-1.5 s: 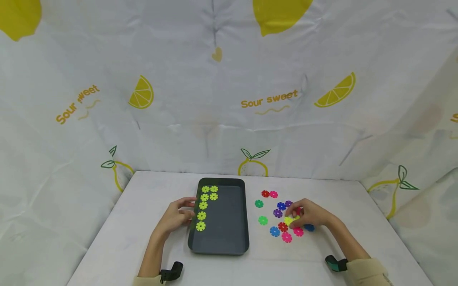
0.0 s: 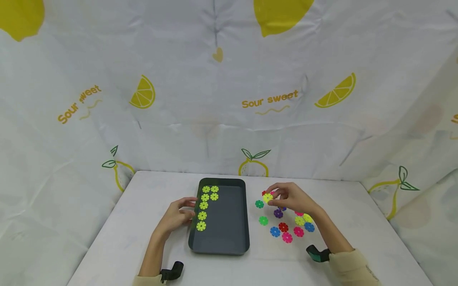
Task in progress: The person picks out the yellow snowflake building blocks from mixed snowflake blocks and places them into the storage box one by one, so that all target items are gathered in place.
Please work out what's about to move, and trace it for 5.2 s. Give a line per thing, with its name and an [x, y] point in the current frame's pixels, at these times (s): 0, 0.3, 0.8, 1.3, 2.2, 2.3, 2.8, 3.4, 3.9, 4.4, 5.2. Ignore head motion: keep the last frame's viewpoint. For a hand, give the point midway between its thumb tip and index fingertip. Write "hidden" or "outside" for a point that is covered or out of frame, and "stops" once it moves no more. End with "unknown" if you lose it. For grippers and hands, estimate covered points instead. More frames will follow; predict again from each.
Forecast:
yellow snowflake block: [268, 198] [251, 193] [226, 190] [213, 194] [214, 205] stops
right hand: [273, 201] [257, 196] [231, 192] [218, 196] [219, 205] [219, 205] [225, 195] [257, 189] [289, 199] [310, 215] [313, 216]

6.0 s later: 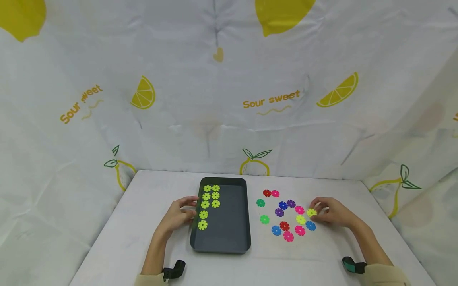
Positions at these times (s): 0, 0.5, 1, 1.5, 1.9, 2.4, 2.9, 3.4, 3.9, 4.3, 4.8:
yellow snowflake block: [312, 212] [296, 202] [275, 196] [247, 191] [226, 192] [214, 198] [215, 209] stops
right hand: [317, 216] [302, 205] [280, 199] [252, 194] [231, 194] [219, 200] [219, 211] [220, 213] [223, 209] [231, 203] [261, 199]

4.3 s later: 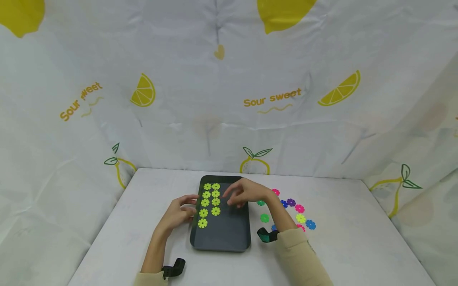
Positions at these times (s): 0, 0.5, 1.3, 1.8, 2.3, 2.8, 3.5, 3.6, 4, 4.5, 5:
yellow snowflake block: [301, 218] [301, 218] [299, 218] [301, 218] [302, 218] [302, 216] [273, 204] [265, 202] [233, 208] [216, 216] [216, 223]
right hand: [232, 202] [261, 198] [302, 217] [305, 220] [305, 221] [305, 220] [277, 207] [269, 205] [237, 211] [219, 220] [220, 226]

